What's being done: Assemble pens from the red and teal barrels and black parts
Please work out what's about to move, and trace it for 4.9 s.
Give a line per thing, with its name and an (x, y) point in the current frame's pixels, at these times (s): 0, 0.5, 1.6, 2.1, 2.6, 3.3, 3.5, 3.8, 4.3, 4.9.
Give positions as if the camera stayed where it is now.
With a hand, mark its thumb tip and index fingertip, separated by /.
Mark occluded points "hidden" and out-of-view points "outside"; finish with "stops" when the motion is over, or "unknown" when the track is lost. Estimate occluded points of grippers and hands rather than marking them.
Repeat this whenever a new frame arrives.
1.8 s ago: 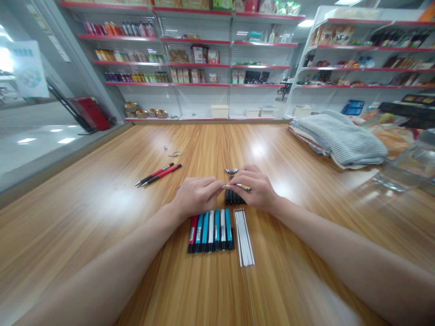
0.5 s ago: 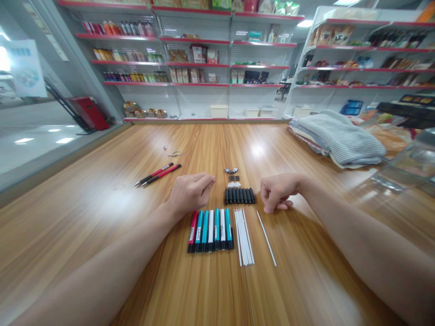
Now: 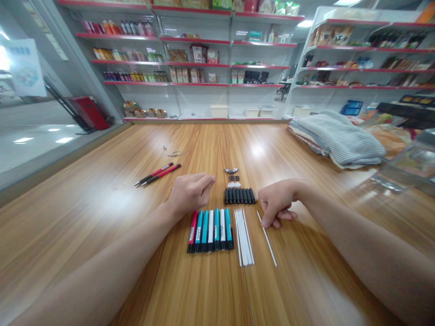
white pen refill: (267, 238) (265, 238) (249, 237) stops
red pen barrel: hidden hidden hidden hidden hidden hidden (189, 184) (198, 181) (218, 182) (227, 176)
left hand: (212, 184)/(214, 185) (212, 184)/(214, 184) (211, 184)/(214, 184) (211, 184)/(214, 184) (212, 184)/(214, 184) (190, 169)/(197, 165) (192, 172)/(197, 163) (197, 171)/(196, 160) (217, 170)/(218, 159) (215, 184)/(219, 179)
right hand: (265, 229)/(279, 228) (263, 235)/(279, 234) (251, 234)/(272, 236) (250, 235)/(272, 236) (250, 235)/(272, 236) (256, 234)/(274, 236) (259, 229)/(276, 234) (263, 162)/(266, 175) (226, 201)/(220, 187) (240, 177)/(235, 174)

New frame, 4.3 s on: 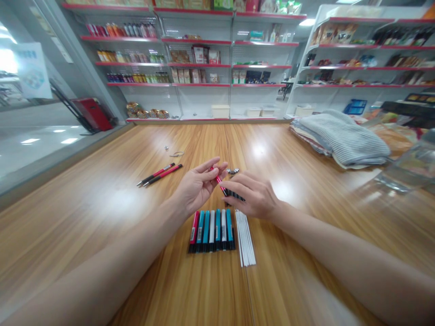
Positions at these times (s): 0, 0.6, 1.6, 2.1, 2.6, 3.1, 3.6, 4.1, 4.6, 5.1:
red pen barrel: (220, 182) (229, 177) (230, 176) (231, 176) (241, 170) (239, 173) (240, 173) (244, 171) stops
left hand: (218, 170)/(219, 159) (216, 184)/(220, 179) (220, 184)/(221, 183) (221, 181)/(220, 184) (220, 184)/(219, 185) (219, 185)/(220, 186) (220, 189)/(223, 190) (221, 189)/(227, 189) stops
right hand: (228, 201)/(221, 187) (241, 177)/(236, 174) (242, 176)/(237, 173) (244, 175)/(240, 174) (253, 168)/(251, 167) (250, 170)/(248, 170) (250, 170)/(249, 171) (256, 167)/(253, 169) stops

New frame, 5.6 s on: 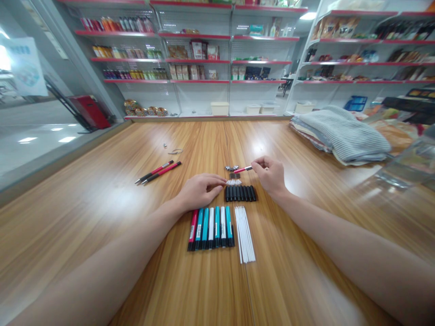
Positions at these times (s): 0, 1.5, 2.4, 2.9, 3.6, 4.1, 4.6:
red pen barrel: (243, 169) (220, 181) (219, 181) (195, 195) (170, 232) (181, 233) (186, 231)
left hand: (221, 188)/(229, 185) (189, 150)/(220, 153) (220, 177)/(227, 168) (197, 188)/(189, 194) (187, 217)/(184, 211) (193, 214)/(186, 217) (196, 212)/(191, 214)
right hand: (256, 164)/(253, 166) (232, 186)/(229, 182) (232, 182)/(232, 182) (247, 168)/(248, 180) (246, 171)/(248, 183) stops

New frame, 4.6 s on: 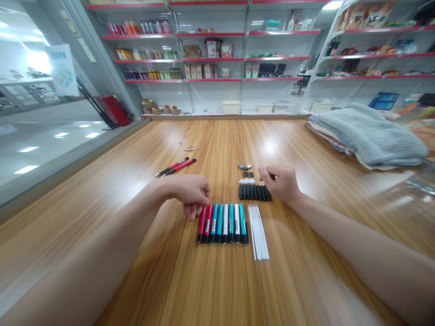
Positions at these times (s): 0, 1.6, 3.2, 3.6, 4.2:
right hand: (261, 171)/(263, 182) (282, 163)/(287, 177) (280, 165)/(290, 179) (281, 165)/(289, 180) (286, 160)/(282, 171)

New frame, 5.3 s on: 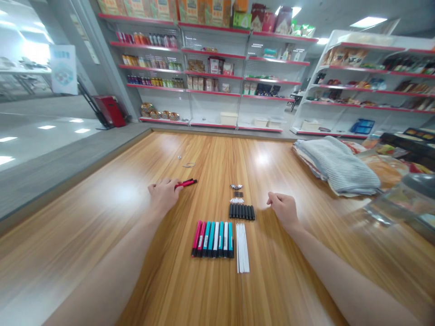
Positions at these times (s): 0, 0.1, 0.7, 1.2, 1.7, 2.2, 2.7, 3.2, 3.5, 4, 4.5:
red pen with black grip: (184, 185) (183, 185) (231, 206) (216, 217) (236, 220) (235, 215) (233, 218) (233, 219) (235, 214) stops
left hand: (180, 186)/(181, 184) (182, 186)/(181, 185) (218, 206)/(229, 202) (222, 214)/(225, 212) (225, 221)/(224, 214) (217, 212)/(215, 210) (215, 215)/(209, 220) (214, 214)/(206, 222) (216, 210)/(214, 210) (220, 215)/(213, 215) (219, 213)/(212, 217)
right hand: (271, 194)/(269, 206) (271, 195)/(269, 206) (245, 228)/(244, 212) (244, 233)/(240, 222) (244, 223)/(241, 216) (250, 219)/(250, 224) (249, 220)/(250, 226) (247, 221)/(247, 221) (247, 221)/(248, 221) (252, 217)/(253, 224) (252, 216)/(252, 221)

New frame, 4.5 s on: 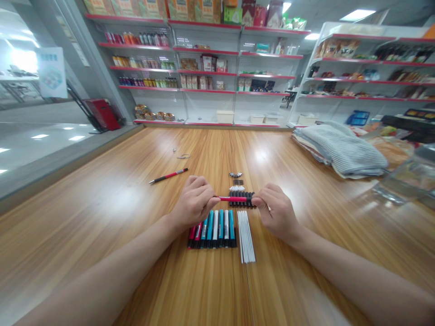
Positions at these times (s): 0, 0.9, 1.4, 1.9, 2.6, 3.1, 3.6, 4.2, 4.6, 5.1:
left hand: (218, 199)/(210, 204) (219, 198)/(214, 196) (219, 199)/(213, 197) (217, 199)/(206, 205) (215, 193)/(202, 205) (211, 193)/(200, 202) (211, 191)/(200, 203) (213, 195)/(202, 205) (213, 190)/(202, 202) (216, 195)/(219, 192)
right hand: (255, 201)/(255, 206) (260, 195)/(261, 207) (260, 194)/(266, 210) (258, 196)/(264, 209) (255, 197)/(257, 200) (255, 196)/(257, 205) (255, 199)/(257, 205) (252, 198)/(256, 207) stops

